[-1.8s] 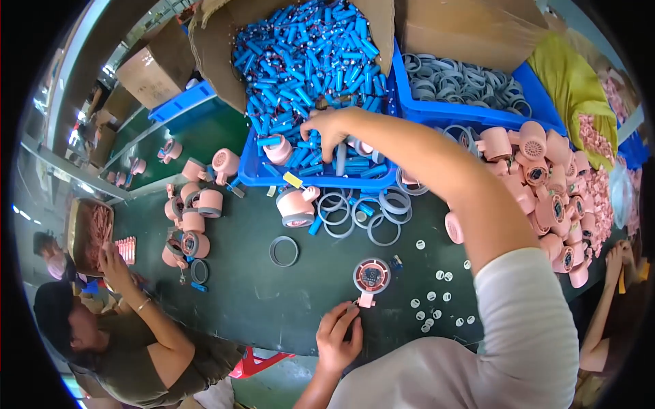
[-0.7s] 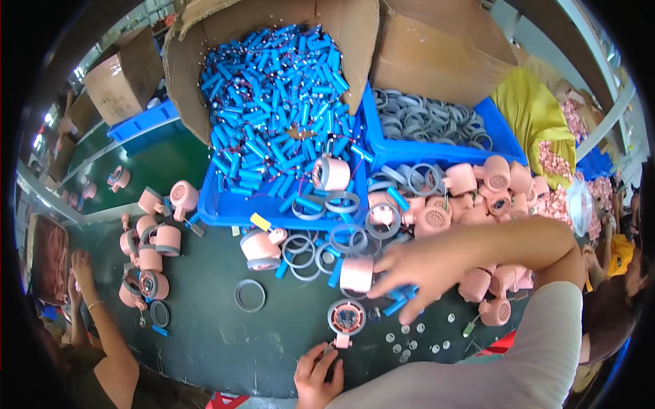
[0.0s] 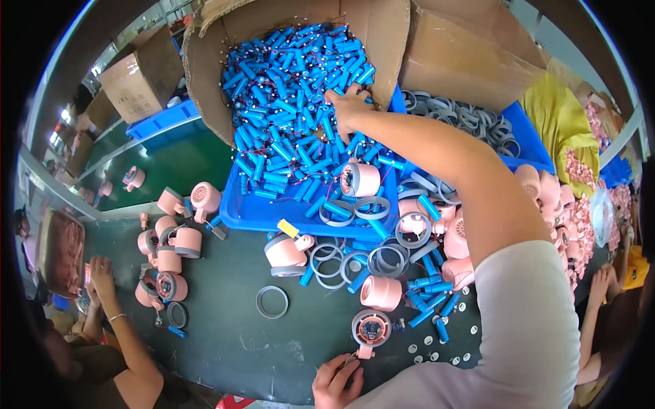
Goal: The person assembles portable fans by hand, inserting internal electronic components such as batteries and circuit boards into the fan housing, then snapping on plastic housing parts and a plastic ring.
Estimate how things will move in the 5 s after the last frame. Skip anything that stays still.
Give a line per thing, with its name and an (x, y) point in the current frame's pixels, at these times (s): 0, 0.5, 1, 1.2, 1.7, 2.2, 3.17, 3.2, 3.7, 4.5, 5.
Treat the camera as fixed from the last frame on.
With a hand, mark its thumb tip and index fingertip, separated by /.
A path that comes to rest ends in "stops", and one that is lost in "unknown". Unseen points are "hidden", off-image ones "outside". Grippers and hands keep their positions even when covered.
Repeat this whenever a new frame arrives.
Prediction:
pink fan housing with gray ring: (370, 328) (370, 328) (368, 345) (369, 348) (371, 348) (375, 347) (373, 343) (374, 341) (238, 347) (195, 298) (195, 298)
pink fan housing: hidden hidden hidden hidden (490, 287) (490, 287) (490, 287) (490, 287) (486, 286) (377, 362) (360, 364)
handful of blue batteries: (340, 110) (344, 129) (397, 236) (405, 262) (405, 268) stops
blue battery with wires: hidden hidden hidden hidden hidden (468, 328) (468, 328) (468, 328) (468, 328) (468, 328) (456, 317)
left hand: (360, 370)/(356, 361) (348, 366)/(349, 360) (379, 373)/(385, 372) (374, 377)/(375, 376) (370, 382)/(372, 375) (380, 376)/(374, 366) (383, 372)/(381, 368) (382, 372)/(380, 367) (209, 335)/(200, 328) (395, 379)/(361, 340) (374, 379)/(344, 356)
right hand: (346, 144)/(332, 101) (336, 150)/(338, 113) (420, 295)/(405, 277) (455, 298)/(443, 276) (465, 322)/(467, 312) (439, 358)/(434, 354) (401, 371)/(398, 368) (401, 372)/(397, 369) (485, 293)/(491, 269) (486, 323)/(486, 317) (469, 320)/(471, 315)

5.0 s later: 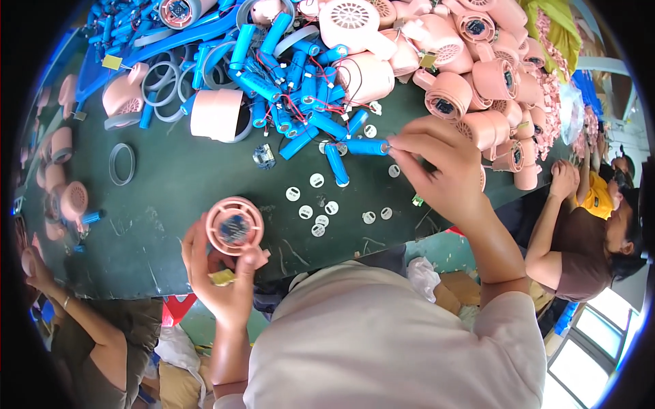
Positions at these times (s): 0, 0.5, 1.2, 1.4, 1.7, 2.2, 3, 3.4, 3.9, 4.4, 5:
pink fan housing: (234, 226) (231, 223) (245, 208) (242, 206) (241, 203) (241, 204) (242, 190) (172, 247) (166, 262) (194, 227) (225, 219)
blue battery with wires: (366, 147) (353, 158) (351, 185) (310, 229) hidden hidden (285, 241) (227, 265) (220, 273) (227, 270) hidden
bunch of gray plastic rings: hidden hidden hidden hidden hidden hidden hidden hidden outside outside (288, 27)
left hand: (254, 248)/(209, 217) (249, 279)/(223, 277) (273, 256)/(258, 240) (278, 253)/(267, 246) (273, 247)/(261, 234) (270, 245)/(263, 236) (274, 212)/(208, 178) (211, 259)/(133, 239) (186, 279)/(131, 253) (217, 245)/(159, 204) (247, 247)/(198, 194)
right hand: (391, 156)/(391, 147) (375, 196)/(377, 173) (349, 190)/(352, 183) (295, 235)/(295, 229) (289, 239)/(280, 232) (286, 236)/(276, 236) outside outside outside unknown

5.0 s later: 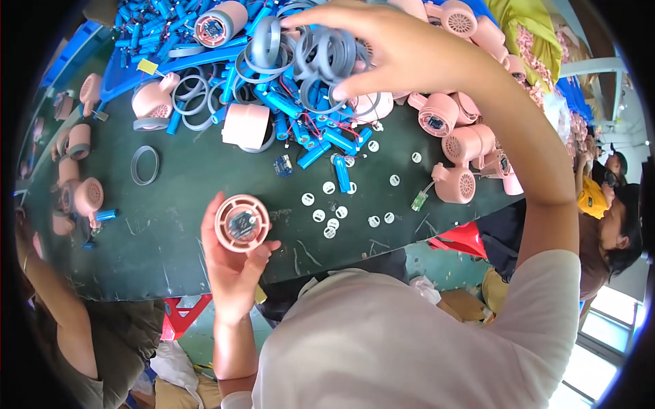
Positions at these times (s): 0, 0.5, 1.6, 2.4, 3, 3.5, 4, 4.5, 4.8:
pink fan housing: (243, 223) (271, 233) (243, 207) (281, 207) (275, 222) (276, 228) (289, 248) (116, 177) (102, 164)
pink fan housing: (438, 115) (438, 115) (438, 115) (438, 115) (438, 115) (438, 115) (438, 115) (440, 117) (457, 142)
blue battery with wires: hidden hidden hidden hidden hidden hidden hidden (168, 244) (128, 171)
bunch of gray plastic rings: (312, 56) (325, 89) stops
gray plastic ring: hidden (400, 99) (307, 212) (290, 217) (272, 253) (277, 249) (300, 262) (118, 167) hidden
left hand: (266, 245)/(220, 197) (296, 255)/(250, 202) (292, 229)/(222, 179) (320, 255)/(254, 174) (337, 297)/(246, 186) (331, 308)/(243, 189) (323, 278)/(292, 229) (126, 183)/(99, 158) (285, 250)/(254, 189)
right hand: (362, 80)/(307, 8) (397, 138)/(390, 122) (341, 229)/(332, 221) (297, 200)/(294, 176) (281, 254)/(274, 225) (288, 250)/(289, 219) (269, 261)/(263, 225) (431, 124)/(443, 99) (437, 155)/(451, 127)

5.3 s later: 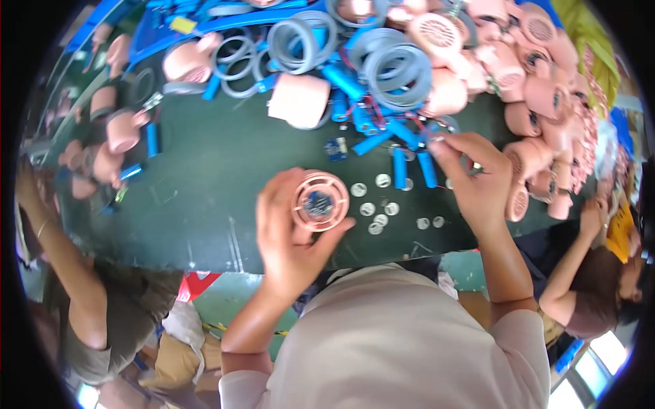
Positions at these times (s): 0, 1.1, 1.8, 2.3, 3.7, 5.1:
pink fan housing: (319, 201) (352, 166) (350, 167) (346, 169) (346, 162) (330, 170)
blue battery with wires: hidden (390, 221) hidden hidden hidden (354, 210)
left hand: (342, 223)/(303, 173) (341, 227)/(330, 207) (326, 226)/(326, 214) (332, 230)/(331, 220) (301, 227)/(287, 196) (356, 227)/(301, 129)
right hand: (440, 149)/(445, 136) (354, 216)/(348, 206) (343, 231)/(346, 217) (349, 228)/(353, 221) (383, 176)/(385, 161) (391, 122)/(367, 66)

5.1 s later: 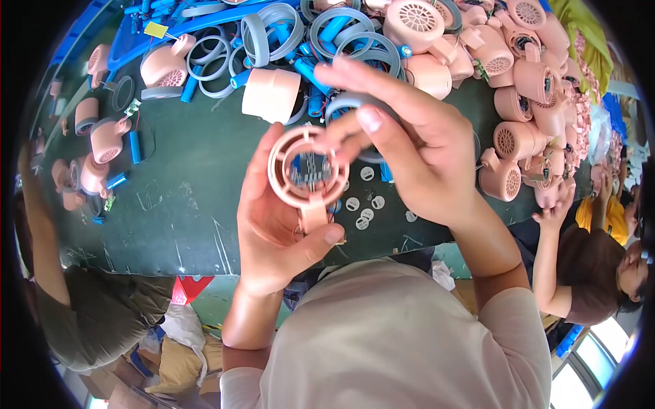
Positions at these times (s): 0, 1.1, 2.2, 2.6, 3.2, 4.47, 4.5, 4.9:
pink fan housing: (308, 168) (314, 197) (321, 227) (178, 176) (115, 152) stops
pink fan housing: hidden (470, 122) (470, 122) (476, 121) (272, 207) (327, 179) (332, 183) (330, 198)
blue battery with wires: (336, 207) hidden hidden (242, 230) (171, 217) stops
gray plastic ring: (354, 125) (322, 224) (339, 245) (182, 175) (119, 143) stops
gray plastic ring: (428, 125) (428, 125) (428, 125) (428, 125) (428, 125) (381, 227) (374, 219) (335, 243)
left hand: (338, 225)/(280, 126) (366, 265)/(277, 146) (352, 269)/(305, 187) (180, 193)/(160, 155) (256, 217)/(257, 159) (358, 251)/(288, 141) (363, 256)/(292, 143) (366, 287)/(294, 157)
right hand: (367, 115)/(339, 58) (338, 197)/(305, 175) (312, 210)/(301, 179) (443, 144)/(463, 86) (449, 169)/(437, 158) (399, 210)/(382, 174) (379, 209)/(367, 170) (335, 243)/(315, 203)

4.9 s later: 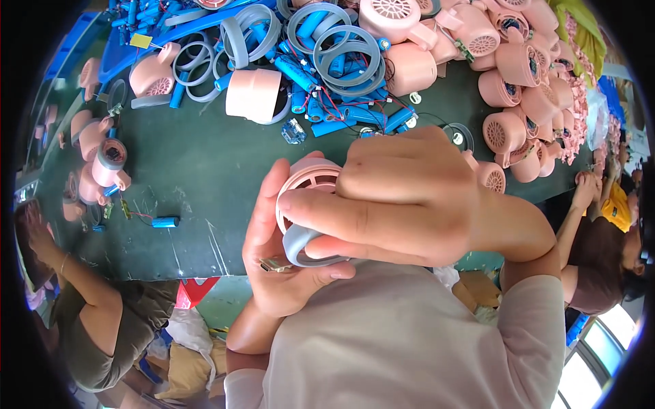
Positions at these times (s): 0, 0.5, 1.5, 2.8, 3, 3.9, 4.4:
pink fan housing: (311, 194) (315, 198) (335, 206) (276, 148) (281, 143) (254, 151) (121, 104)
blue battery with wires: hidden hidden hidden hidden hidden (259, 189) (127, 149)
gray plastic ring: (316, 240) (319, 234) (347, 216) (278, 148) (283, 143) (258, 150) hidden
left hand: (357, 285)/(277, 155) (357, 277)/(279, 159) (356, 245)/(335, 182) (289, 205)/(283, 179) (296, 199)/(291, 175) (192, 196)/(190, 191) (132, 153)/(103, 141)
right hand: (320, 240)/(293, 199) (321, 231)/(317, 191) (330, 164)/(320, 170) (339, 198)/(329, 185) (320, 193)/(314, 183) (273, 187)/(245, 144) unknown

